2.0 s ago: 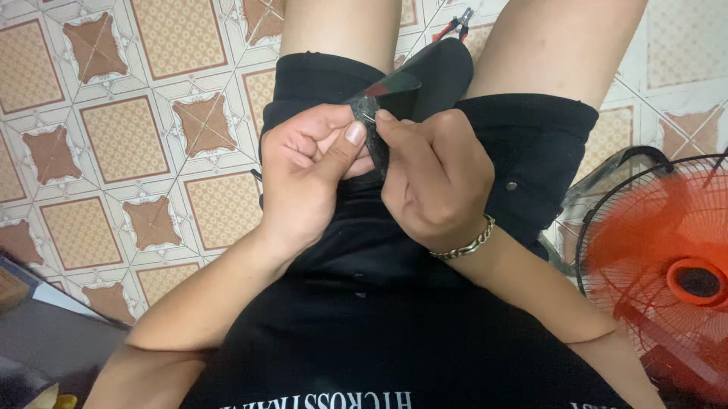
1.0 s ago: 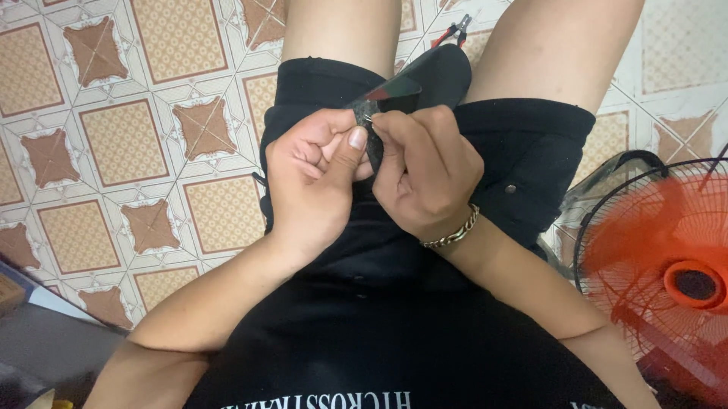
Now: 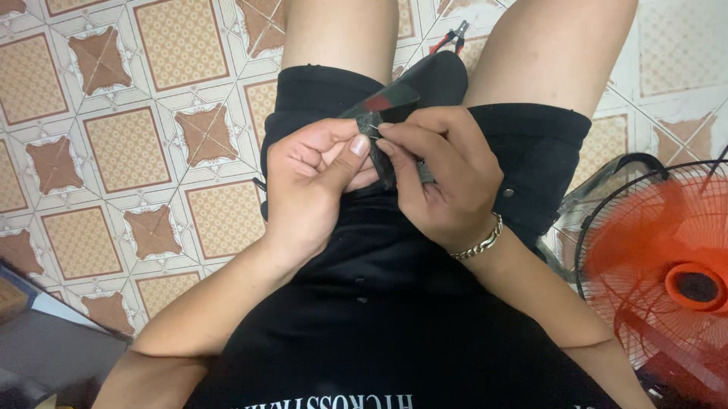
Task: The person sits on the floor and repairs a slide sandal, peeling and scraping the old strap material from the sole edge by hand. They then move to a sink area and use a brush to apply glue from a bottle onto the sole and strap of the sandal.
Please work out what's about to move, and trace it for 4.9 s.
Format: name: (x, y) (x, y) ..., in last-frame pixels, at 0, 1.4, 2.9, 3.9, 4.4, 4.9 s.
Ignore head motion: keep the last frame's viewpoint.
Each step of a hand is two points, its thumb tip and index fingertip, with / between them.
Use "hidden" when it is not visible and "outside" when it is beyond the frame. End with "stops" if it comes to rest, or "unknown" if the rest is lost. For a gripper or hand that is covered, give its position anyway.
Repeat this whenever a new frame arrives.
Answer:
black slide sandal with red and green stripe: (407, 109) (400, 120) (402, 115) (403, 113) (399, 110) (393, 113)
small bent metal wire: (374, 130) (381, 146) (363, 134) (368, 130) (358, 127) (363, 133)
left hand: (363, 140)/(377, 127) (373, 152)/(385, 146) (360, 143)/(372, 136) (351, 141)/(367, 135) (347, 142)/(357, 137) (348, 138)/(364, 129)
right hand: (387, 137)/(390, 124) (386, 148)/(390, 145) (378, 133)/(381, 130) (387, 137)/(382, 127) (376, 127)/(373, 124) (380, 130)/(378, 127)

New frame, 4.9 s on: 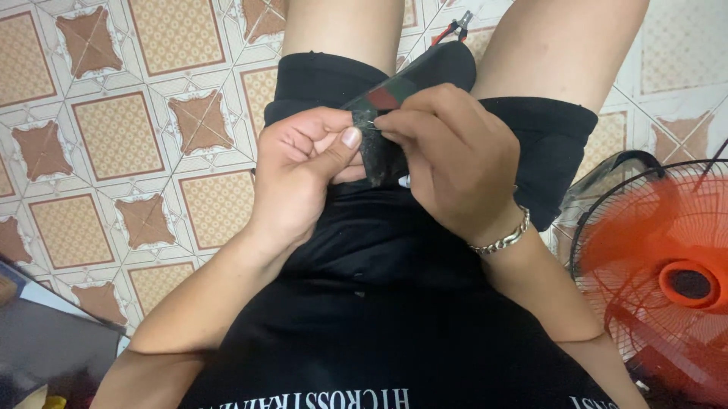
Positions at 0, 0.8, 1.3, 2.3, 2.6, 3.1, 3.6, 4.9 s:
black slide sandal with red and green stripe: (403, 105) (408, 100) (418, 96) (433, 115) (435, 113) (439, 110) (439, 112) (432, 104)
left hand: (355, 130)/(371, 121) (343, 105)/(338, 76) (344, 104)/(349, 82) (340, 117)/(337, 117) (337, 127)/(339, 122) (338, 123)/(336, 123) (346, 128)/(345, 123) (360, 138)/(358, 135)
right hand: (389, 122)/(387, 119) (376, 113)/(376, 113) (380, 125)/(375, 103) (361, 166)/(374, 128) (378, 151)/(377, 122) (385, 134)/(383, 131) (372, 143)/(368, 123) (396, 125)/(392, 124)

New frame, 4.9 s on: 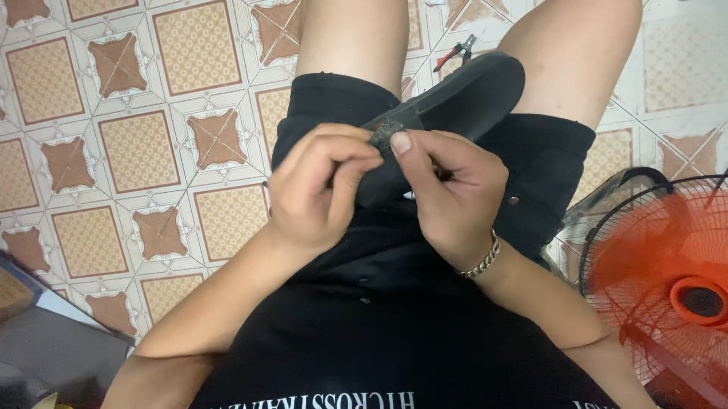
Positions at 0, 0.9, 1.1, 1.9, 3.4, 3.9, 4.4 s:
black slide sandal with red and green stripe: (432, 120) (433, 129) (433, 126) (452, 153) (450, 138) (448, 133) (445, 131)
left hand: (366, 151)/(365, 148) (362, 151)/(363, 150) (355, 170)/(351, 166) (372, 158)/(388, 138) (368, 142)/(373, 129) (370, 138)/(371, 117) (350, 140)/(379, 123)
right hand: (400, 139)/(396, 139) (385, 159)/(384, 153) (407, 140)/(404, 145) (402, 177)/(410, 157) (392, 159)/(392, 150) (400, 149)/(401, 141) (393, 152)/(392, 143)

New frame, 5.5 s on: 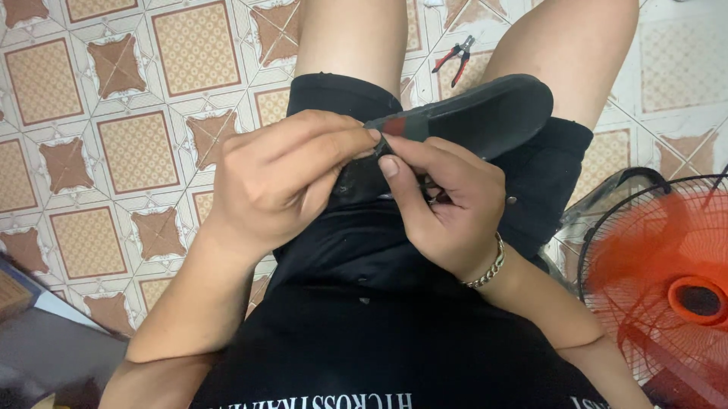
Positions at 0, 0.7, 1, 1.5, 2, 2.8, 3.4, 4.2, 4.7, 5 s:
black slide sandal with red and green stripe: (444, 134) (443, 136) (444, 135) (444, 138) (442, 136) (444, 137) (441, 137) (442, 138) (436, 126) (425, 130)
left hand: (354, 140)/(366, 133) (352, 144)/(366, 135) (354, 148)/(368, 140) (365, 150)/(370, 140) (361, 144)/(362, 142) (361, 147)/(368, 140) (360, 154)/(370, 146) (361, 152)/(372, 146) (358, 167)/(337, 117) (334, 157)/(326, 111)
right hand: (387, 156)/(388, 139) (387, 160)/(389, 140) (388, 166)/(388, 144) (389, 170)/(389, 151) (391, 164)/(392, 147) (392, 168)/(392, 149) (390, 168)/(389, 153) (395, 162)/(393, 154) (384, 147)/(386, 146) (423, 154)/(417, 119)

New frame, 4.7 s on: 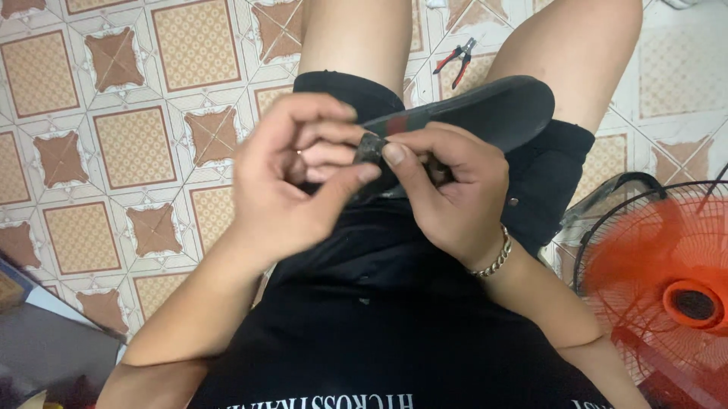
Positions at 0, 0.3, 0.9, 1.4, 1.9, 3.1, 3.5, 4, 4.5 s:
small bent metal wire: hidden hidden (362, 150) (362, 149) (380, 152) (379, 157) stops
left hand: (365, 165)/(345, 113) (339, 154)/(333, 107) (337, 164)/(343, 146) (334, 168)/(335, 150) (343, 170)/(345, 152) (352, 180)/(351, 162) (354, 184)/(353, 162) (356, 184)/(355, 161) (351, 168)/(350, 150)
right hand: (390, 146)/(392, 144) (430, 153)/(425, 118) (370, 161)/(378, 145) (372, 155)/(381, 141) (387, 159)/(401, 143) (392, 161)/(396, 148) (394, 153)/(398, 147) stops

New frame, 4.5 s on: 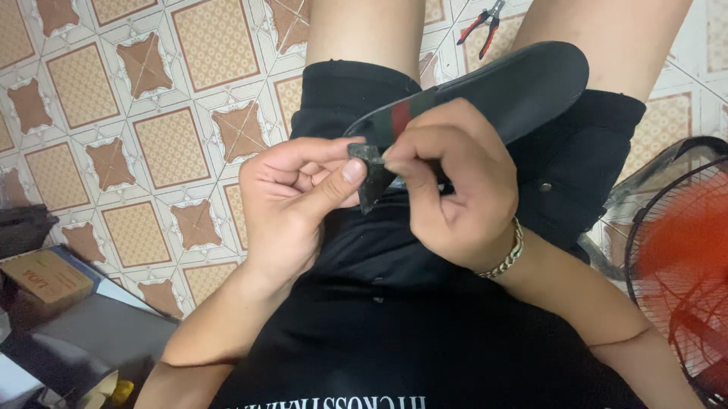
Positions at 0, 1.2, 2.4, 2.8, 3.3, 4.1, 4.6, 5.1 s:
left hand: (353, 169)/(352, 148) (362, 181)/(358, 161) (351, 137)/(360, 124) (363, 140)/(365, 131) (373, 140)/(370, 128) (366, 139)/(368, 130) (370, 144)/(367, 137) (370, 143)/(368, 136)
right hand: (388, 150)/(400, 148) (392, 145)/(392, 145) (378, 154)/(387, 124) (377, 159)/(387, 133) (381, 161)/(391, 136) (386, 156)/(392, 136) stops

